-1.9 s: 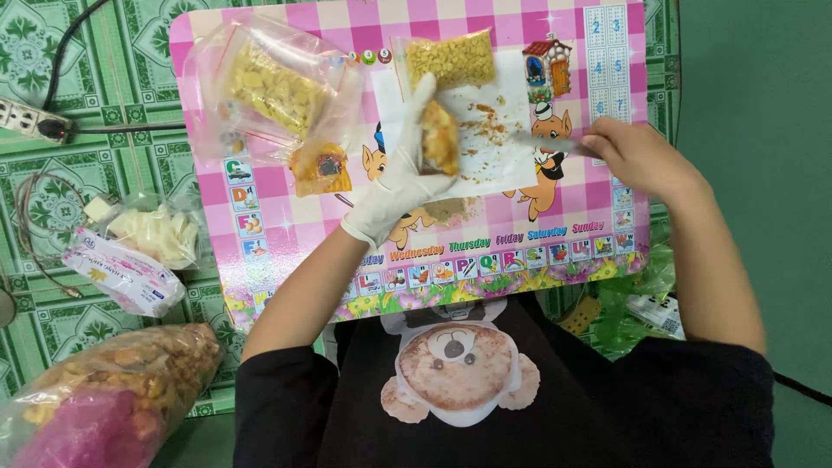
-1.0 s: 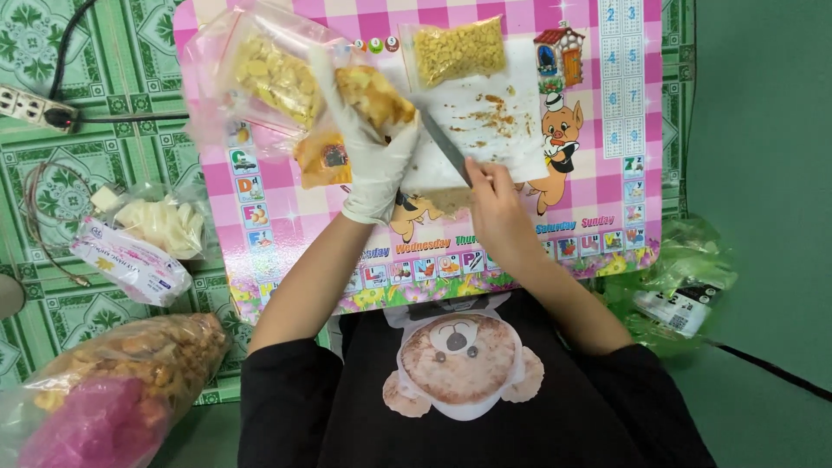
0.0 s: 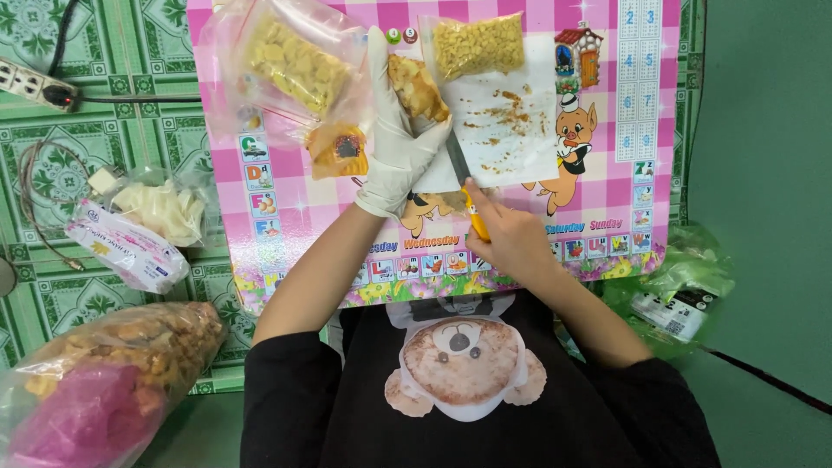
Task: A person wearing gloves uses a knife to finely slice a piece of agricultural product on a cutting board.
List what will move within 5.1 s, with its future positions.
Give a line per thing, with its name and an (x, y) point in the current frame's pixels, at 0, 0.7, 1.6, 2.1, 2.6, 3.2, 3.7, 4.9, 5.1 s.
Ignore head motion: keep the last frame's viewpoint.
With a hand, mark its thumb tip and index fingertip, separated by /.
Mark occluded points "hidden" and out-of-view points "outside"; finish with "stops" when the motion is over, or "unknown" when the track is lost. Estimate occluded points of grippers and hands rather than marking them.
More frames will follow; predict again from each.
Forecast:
yellow-brown root chunk: (417, 88) (416, 89) (416, 88) (413, 89) (410, 88) (411, 88) (400, 85) (441, 105) (462, 122)
knife with yellow handle: (464, 179) (470, 184) (491, 171) (469, 170) (460, 174) (462, 169) (462, 171) (546, 160) (553, 96)
left hand: (447, 112)/(375, 41) (447, 111)/(373, 41) (447, 116)/(372, 41) (450, 111)/(370, 43) (445, 111)/(366, 48) (446, 111)/(367, 45) (438, 105)/(352, 45) (483, 142)/(428, 42) (463, 75)/(460, 63)
right hand: (473, 226)/(469, 184) (487, 233)/(469, 186) (515, 219)/(508, 191) (482, 210)/(469, 208) (455, 222)/(468, 180) (470, 225)/(474, 178) (476, 227)/(467, 176) (582, 198)/(550, 176) (586, 137)/(573, 115)

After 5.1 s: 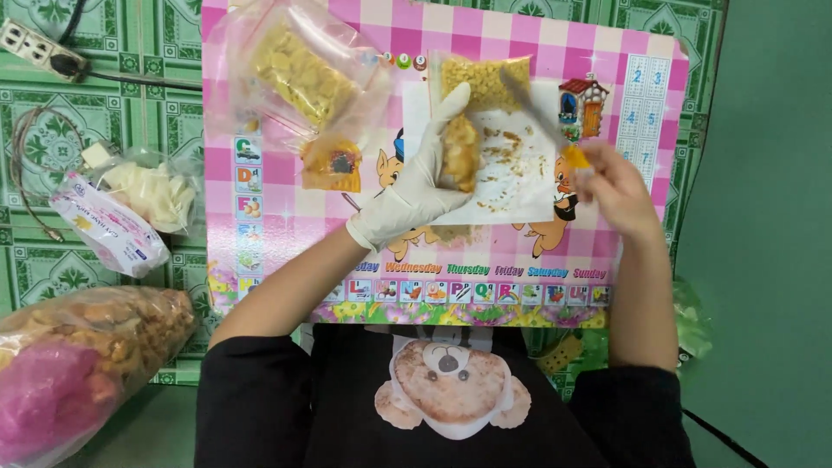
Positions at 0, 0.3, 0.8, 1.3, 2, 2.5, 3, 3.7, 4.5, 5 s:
yellow-brown root chunk: (459, 152) (465, 148) (461, 145) (456, 148) (472, 140) (499, 124) (501, 136) (469, 124) (477, 130) (478, 125)
knife with yellow handle: (553, 133) (587, 88) (563, 173) (552, 183) (607, 121) (637, 46) (566, 141) (560, 123) (548, 143) (546, 135)
left hand: (463, 107)/(462, 93) (470, 181)/(468, 93) (468, 177)/(461, 88) (464, 180)/(457, 91) (470, 188)/(477, 75) (502, 180)/(503, 48) (503, 182)/(506, 69) (470, 183)/(476, 56) (473, 167)/(470, 67) (485, 168)/(489, 60)
right hand: (582, 176)/(571, 153) (581, 124)/(579, 131) (552, 210)/(561, 208) (547, 217)/(554, 224) (614, 152)/(603, 153) (648, 67)/(636, 56) (567, 153)/(572, 135) (569, 129)/(568, 126) (558, 140)/(558, 140) (566, 135)/(551, 129)

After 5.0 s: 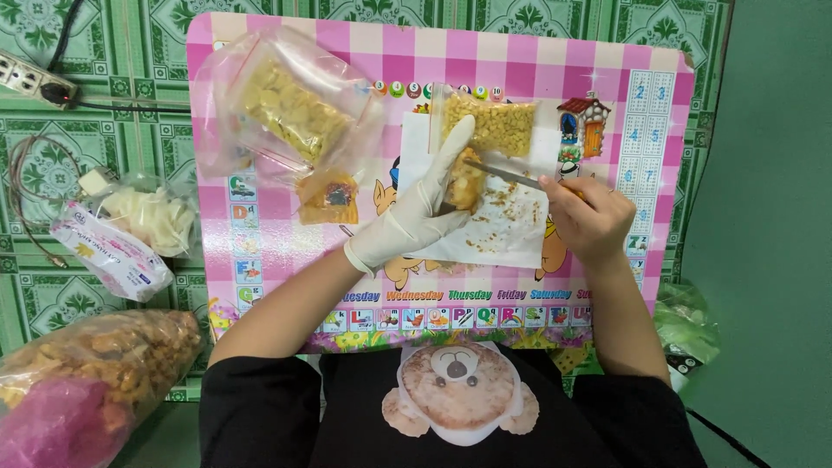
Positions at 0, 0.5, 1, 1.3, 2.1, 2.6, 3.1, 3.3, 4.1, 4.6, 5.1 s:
knife with yellow handle: (536, 183) (534, 191) (533, 196) (524, 195) (528, 189) (518, 188) (530, 195) (526, 187) (528, 192) (529, 201) (535, 188)
left hand: (472, 221)/(475, 121) (468, 221)/(468, 120) (464, 214)/(468, 120) (472, 225)/(474, 134) (463, 220)/(474, 130) (465, 218)/(465, 124) (462, 219)/(461, 134) (469, 220)/(469, 134) (474, 231)/(484, 138) (476, 233)/(485, 144) (474, 234)/(487, 146)
right hand: (556, 184)/(541, 178) (539, 190)/(536, 191) (542, 192)/(528, 195) (541, 191)/(528, 191) (541, 190)/(535, 191) (539, 189)/(520, 188) (545, 195)/(524, 193) (544, 190)/(523, 185) (547, 190)/(523, 188) (544, 196)/(530, 198) (548, 187)/(538, 188)

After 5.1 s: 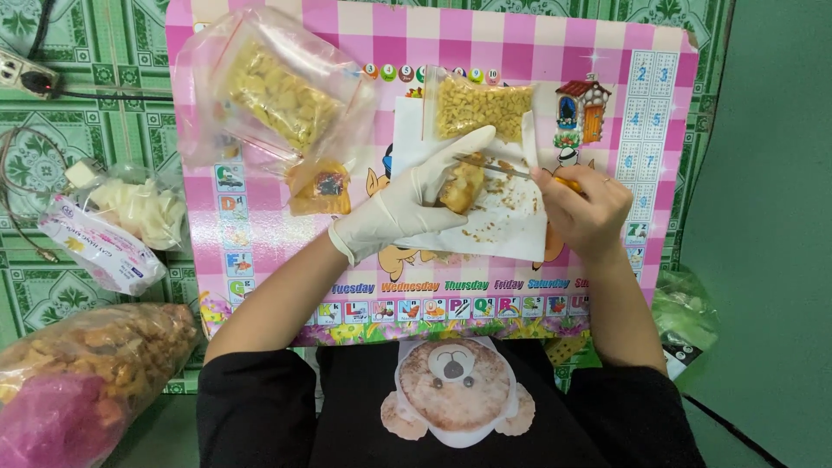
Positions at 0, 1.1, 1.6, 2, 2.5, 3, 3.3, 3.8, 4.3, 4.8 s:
knife with yellow handle: (532, 175) (535, 175) (533, 184) (535, 177) (536, 181) (527, 186) (512, 192) (515, 192) (515, 198) (512, 205)
right hand: (545, 174)/(535, 176) (547, 171)/(539, 176) (549, 176)/(538, 180) (551, 175)/(538, 173) (550, 178)/(530, 177) (542, 182)/(525, 183) (524, 195)/(515, 199) (528, 197)/(516, 200) (528, 199)/(514, 202) (529, 206)/(511, 209)

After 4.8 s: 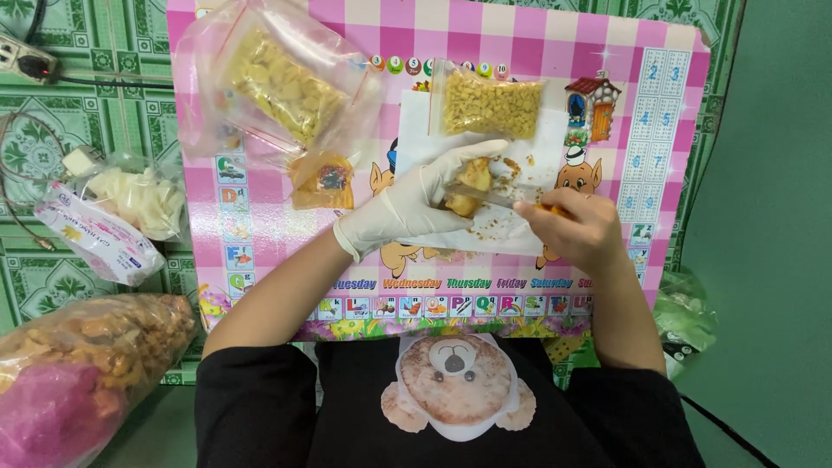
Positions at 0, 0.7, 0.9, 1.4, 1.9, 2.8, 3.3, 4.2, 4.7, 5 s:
knife with yellow handle: (517, 204) (531, 190) (521, 200) (532, 192) (528, 188) (532, 188) (524, 190) (516, 203) stops
right hand: (535, 205)/(517, 208) (545, 195)/(531, 198) (533, 202)/(525, 206) (543, 198)/(531, 200) (542, 193)/(532, 197) (545, 192)/(532, 194) (538, 193)/(524, 193) (528, 207)/(516, 210) (526, 208)/(514, 211) (523, 209)/(509, 209)

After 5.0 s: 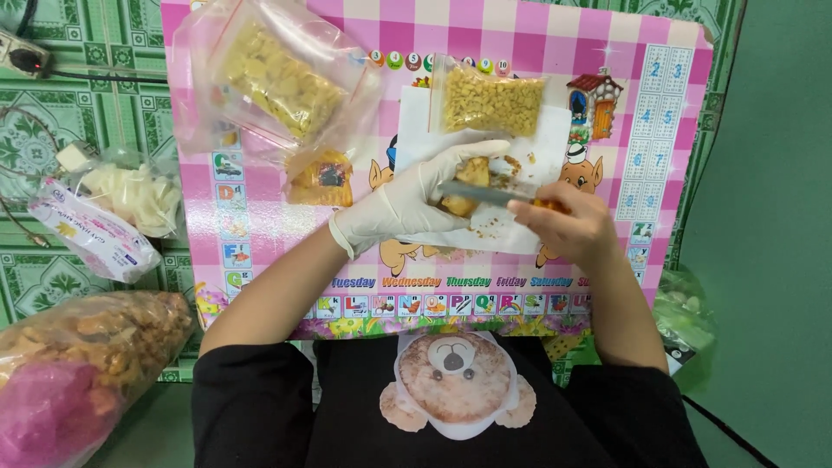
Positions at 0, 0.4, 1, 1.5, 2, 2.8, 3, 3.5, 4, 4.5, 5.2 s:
knife with yellow handle: (514, 200) (509, 195) (519, 187) (512, 197) (515, 200) (517, 199) (529, 184) (521, 191) (517, 197) stops
left hand: (468, 238)/(500, 143) (467, 233)/(496, 141) (470, 233)/(498, 138) (467, 234)/(500, 143) (467, 236)/(499, 143) (464, 225)/(495, 134) (476, 232)/(505, 136) (467, 227)/(496, 138) (463, 230)/(493, 140) (470, 230)/(504, 137) (457, 218)/(498, 133)
right hand: (524, 208)/(510, 207) (522, 206)/(509, 205) (531, 198)/(517, 198) (528, 204)/(510, 203) (526, 207)/(514, 211) (533, 208)/(518, 209) (542, 196)/(531, 196) (534, 200)/(523, 203) (528, 206)/(517, 207) stops

